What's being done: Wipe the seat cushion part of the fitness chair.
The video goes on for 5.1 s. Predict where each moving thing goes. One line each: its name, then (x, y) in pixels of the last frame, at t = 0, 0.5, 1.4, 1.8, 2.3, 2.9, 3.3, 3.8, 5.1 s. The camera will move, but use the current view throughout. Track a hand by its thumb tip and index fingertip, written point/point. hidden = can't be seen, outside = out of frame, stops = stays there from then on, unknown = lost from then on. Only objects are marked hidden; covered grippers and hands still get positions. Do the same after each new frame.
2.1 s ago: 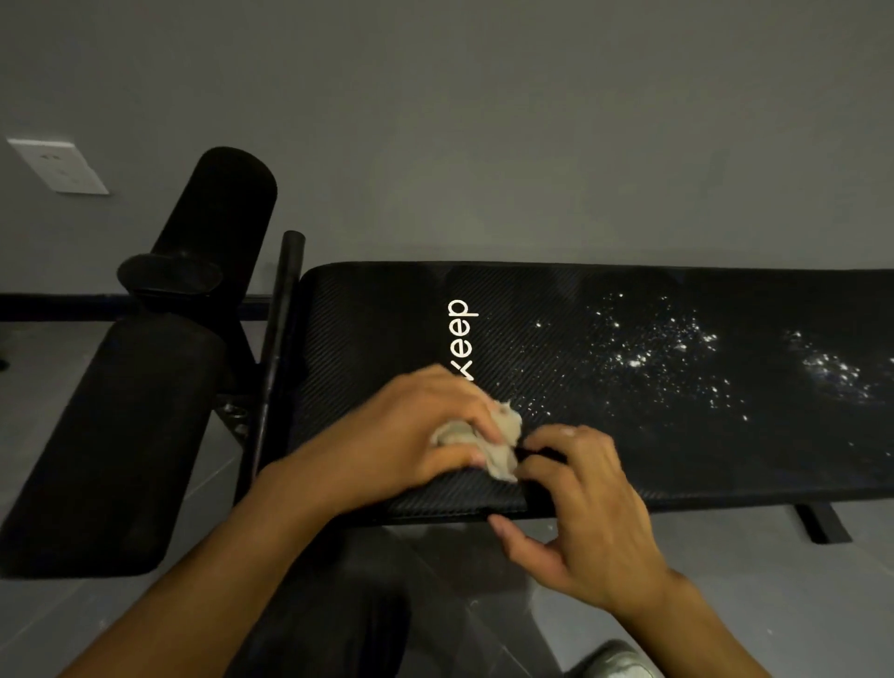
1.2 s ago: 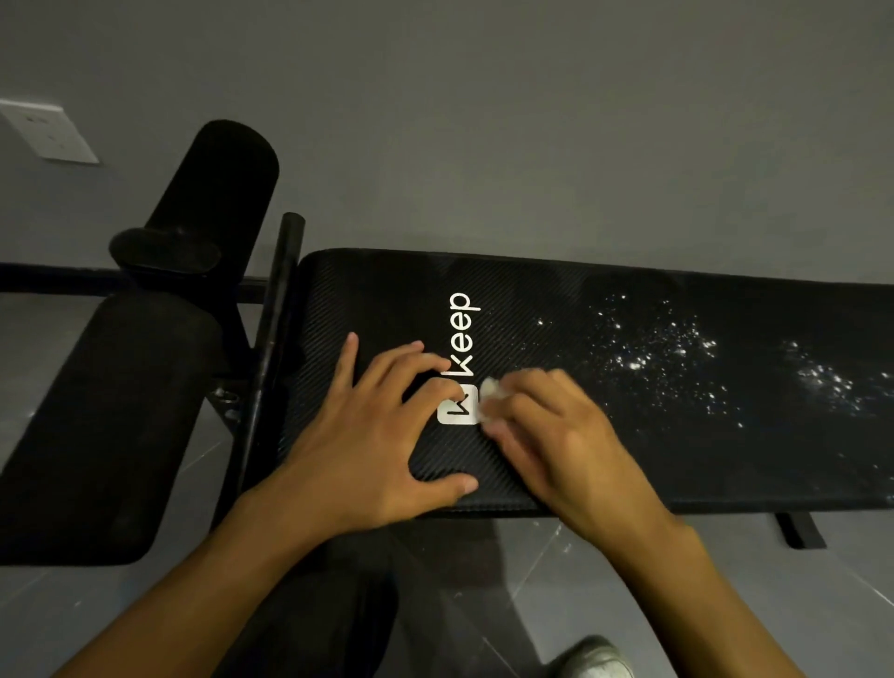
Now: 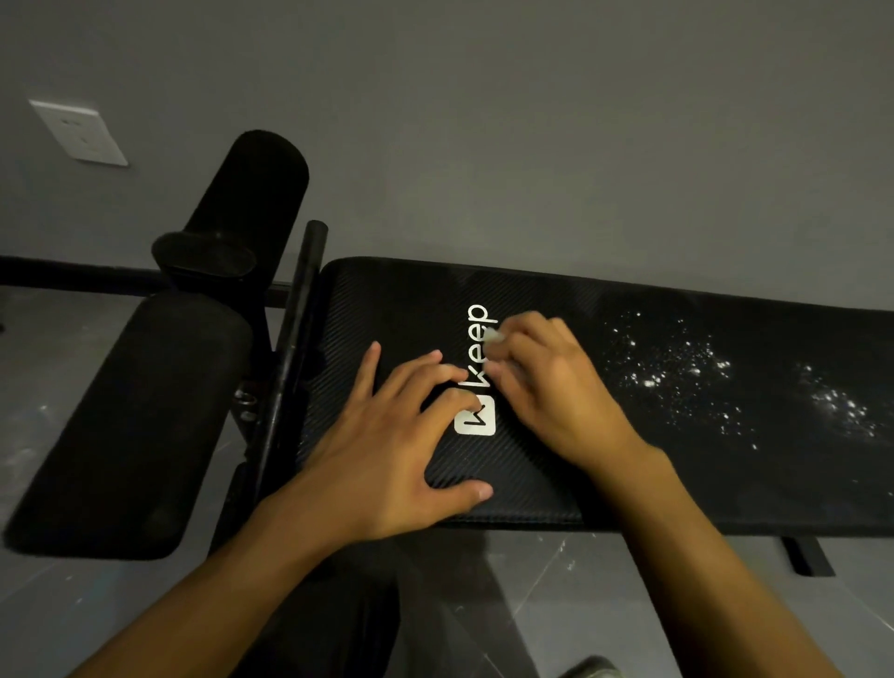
crumpled white wipe: (494, 340) (481, 336) (497, 357) (571, 408) (598, 453) (573, 351) (559, 309) (553, 337) (611, 462)
left hand: (492, 489)/(478, 397) (490, 484)/(476, 396) (490, 483)/(479, 396) (555, 485)/(543, 402) (563, 489)/(551, 396) (564, 486)/(552, 397) (568, 485)/(553, 395) (565, 484)/(555, 395) (563, 483)/(543, 405)
right hand: (493, 366)/(491, 355) (485, 359)/(476, 354) (497, 384)/(484, 362) (570, 439)/(557, 414) (595, 487)/(582, 458) (572, 375)/(563, 361) (560, 327)/(552, 320) (557, 362)/(544, 351) (611, 489)/(595, 471)

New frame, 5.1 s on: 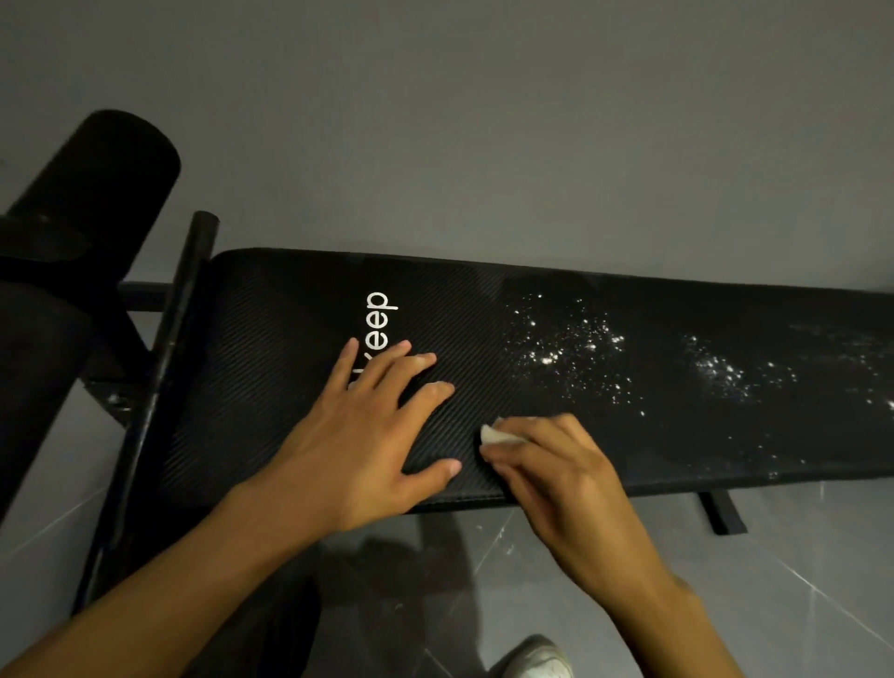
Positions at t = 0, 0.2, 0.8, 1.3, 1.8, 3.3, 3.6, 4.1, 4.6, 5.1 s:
crumpled white wipe: (499, 436) (504, 377) (499, 343) (488, 323) (490, 304) (516, 286) (518, 302) (527, 313) (541, 339) (549, 375)
left hand: (453, 461)/(441, 387) (469, 443)/(456, 382) (487, 388)/(477, 328) (483, 383)/(475, 320) (483, 376)/(477, 322) (523, 371)/(508, 312) (522, 370)/(510, 312) (523, 369)/(509, 310) (513, 369)/(507, 311) (515, 375)/(508, 315)
right hand: (499, 463)/(485, 447) (506, 401)/(495, 390) (503, 366)/(495, 356) (493, 342)/(481, 339) (494, 320)/(486, 317) (517, 299)/(512, 298) (521, 320)/(513, 315) (533, 330)/(521, 324) (541, 359)/(534, 349) (550, 401)/(539, 390)

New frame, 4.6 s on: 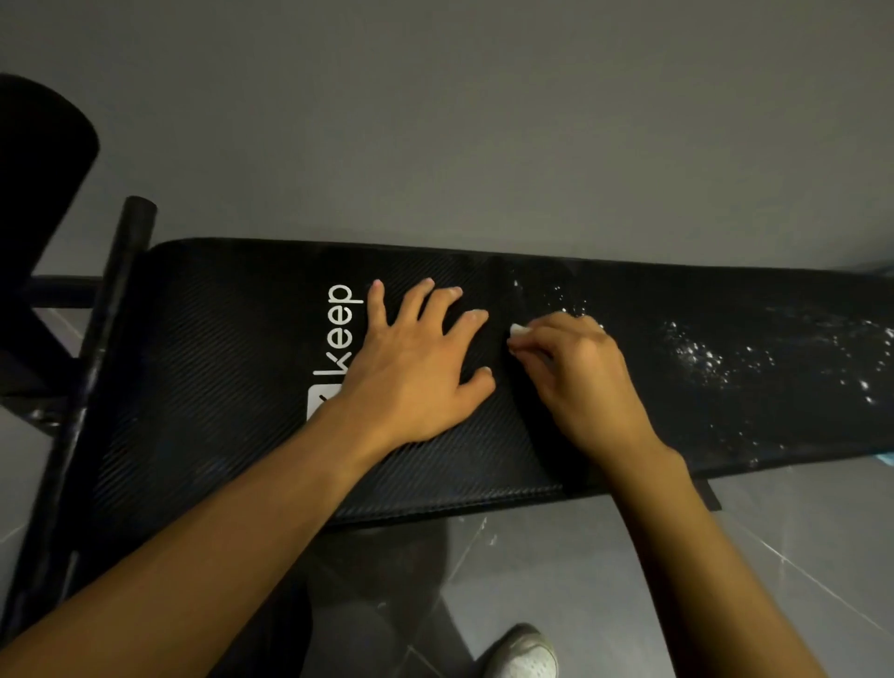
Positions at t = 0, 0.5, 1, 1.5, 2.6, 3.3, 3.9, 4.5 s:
crumpled white wipe: (518, 331) (527, 370) (556, 456) (583, 448) (530, 310) (515, 286) (487, 240) (551, 371)
left hand: (490, 365)/(482, 303) (492, 371)/(483, 306) (498, 384)/(488, 329) (543, 424)/(542, 363) (539, 407)/(534, 362) (534, 393)/(523, 364) (533, 391)/(523, 366) (507, 385)/(524, 360)
right hand: (519, 354)/(512, 343) (529, 398)/(517, 386) (556, 486)/(538, 476) (580, 478)/(565, 462) (537, 330)/(524, 322) (517, 296)/(510, 296) (491, 248)/(482, 244) (552, 401)/(539, 385)

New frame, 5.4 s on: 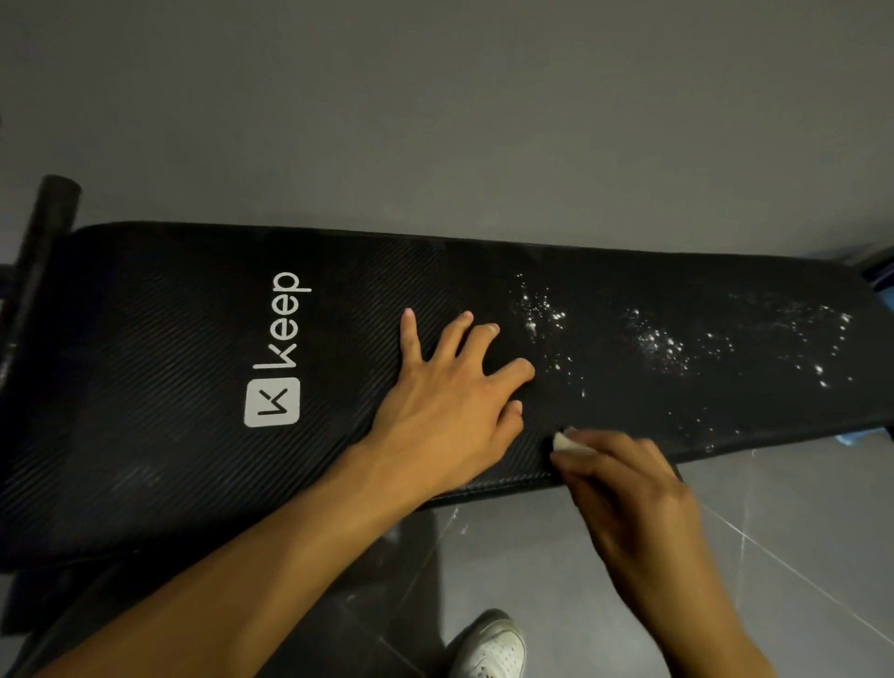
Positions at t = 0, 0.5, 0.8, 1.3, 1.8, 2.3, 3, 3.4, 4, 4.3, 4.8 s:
crumpled white wipe: (570, 445) (559, 401) (545, 343) (533, 332) (518, 317) (522, 309) (535, 253) (538, 256) (572, 336) (583, 399) (571, 400)
right hand: (565, 476)/(551, 454) (557, 428)/(542, 410) (547, 373)/(533, 356) (540, 359)/(524, 343) (530, 342)/(511, 329) (532, 335)/(513, 320) (540, 270)/(530, 260) (545, 273)/(535, 265) (571, 365)/(560, 349) (578, 428)/(565, 408) (565, 428)/(555, 409)

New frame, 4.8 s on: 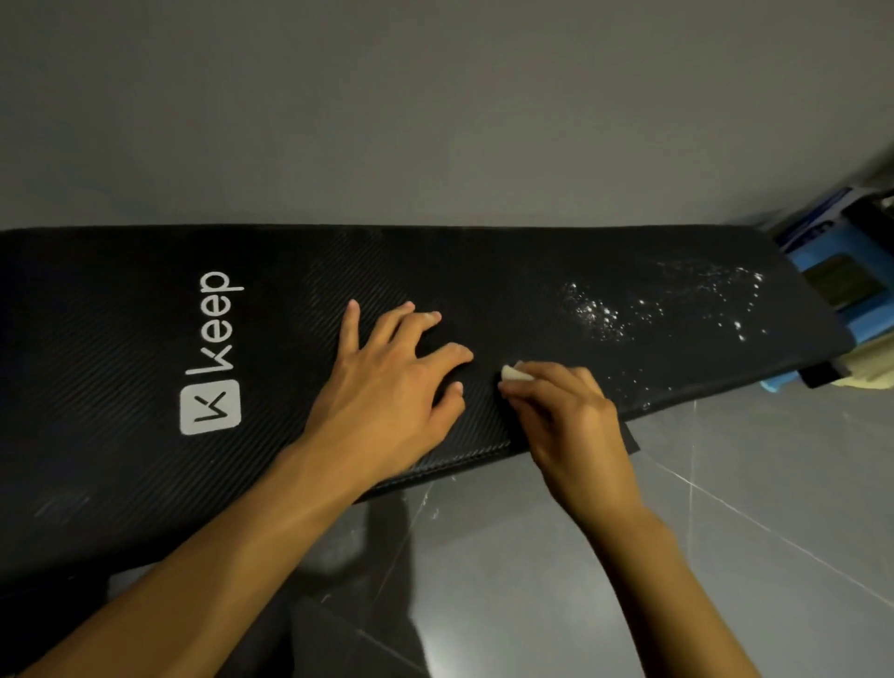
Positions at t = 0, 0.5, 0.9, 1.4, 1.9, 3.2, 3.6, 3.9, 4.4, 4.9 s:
crumpled white wipe: (515, 375) (498, 281) (491, 294) (522, 357) (525, 341) (539, 354) (561, 345) (557, 341) (518, 261) (505, 232)
left hand: (459, 384)/(467, 348) (496, 353)/(489, 330) (494, 349)/(485, 326) (493, 359)/(477, 337) (502, 362)/(484, 340) (496, 362)/(483, 337) (500, 363)/(484, 340) (537, 345)/(533, 321) (540, 320)/(531, 301) (540, 320)/(532, 296)
right hand: (512, 402)/(501, 385) (510, 298)/(495, 297) (504, 313)/(491, 308) (528, 377)/(514, 367) (530, 363)/(516, 352) (550, 373)/(535, 368) (568, 352)/(558, 337) (571, 349)/(565, 345) (527, 262)/(520, 258) (513, 232)/(502, 220)

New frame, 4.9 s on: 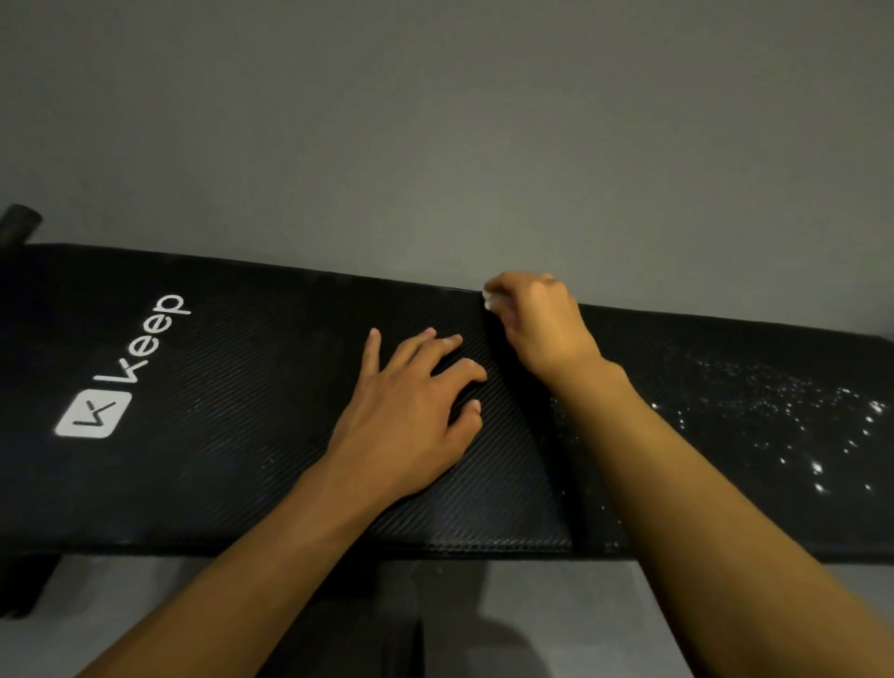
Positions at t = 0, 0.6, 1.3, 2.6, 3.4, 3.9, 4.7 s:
crumpled white wipe: (487, 298) (514, 332) (532, 359) (539, 370) (541, 434) (566, 515) (590, 532)
left hand: (480, 399)/(486, 371) (480, 396)/(487, 371) (478, 397)/(486, 374) (479, 394)/(486, 373) (478, 401)/(487, 371) (502, 472)/(520, 439) (505, 484)/(532, 453)
right hand: (494, 298)/(488, 285) (517, 339)/(510, 333) (542, 371)/(532, 363) (549, 380)/(542, 379) (556, 450)/(541, 446) (578, 532)/(563, 525) (599, 550)/(584, 540)

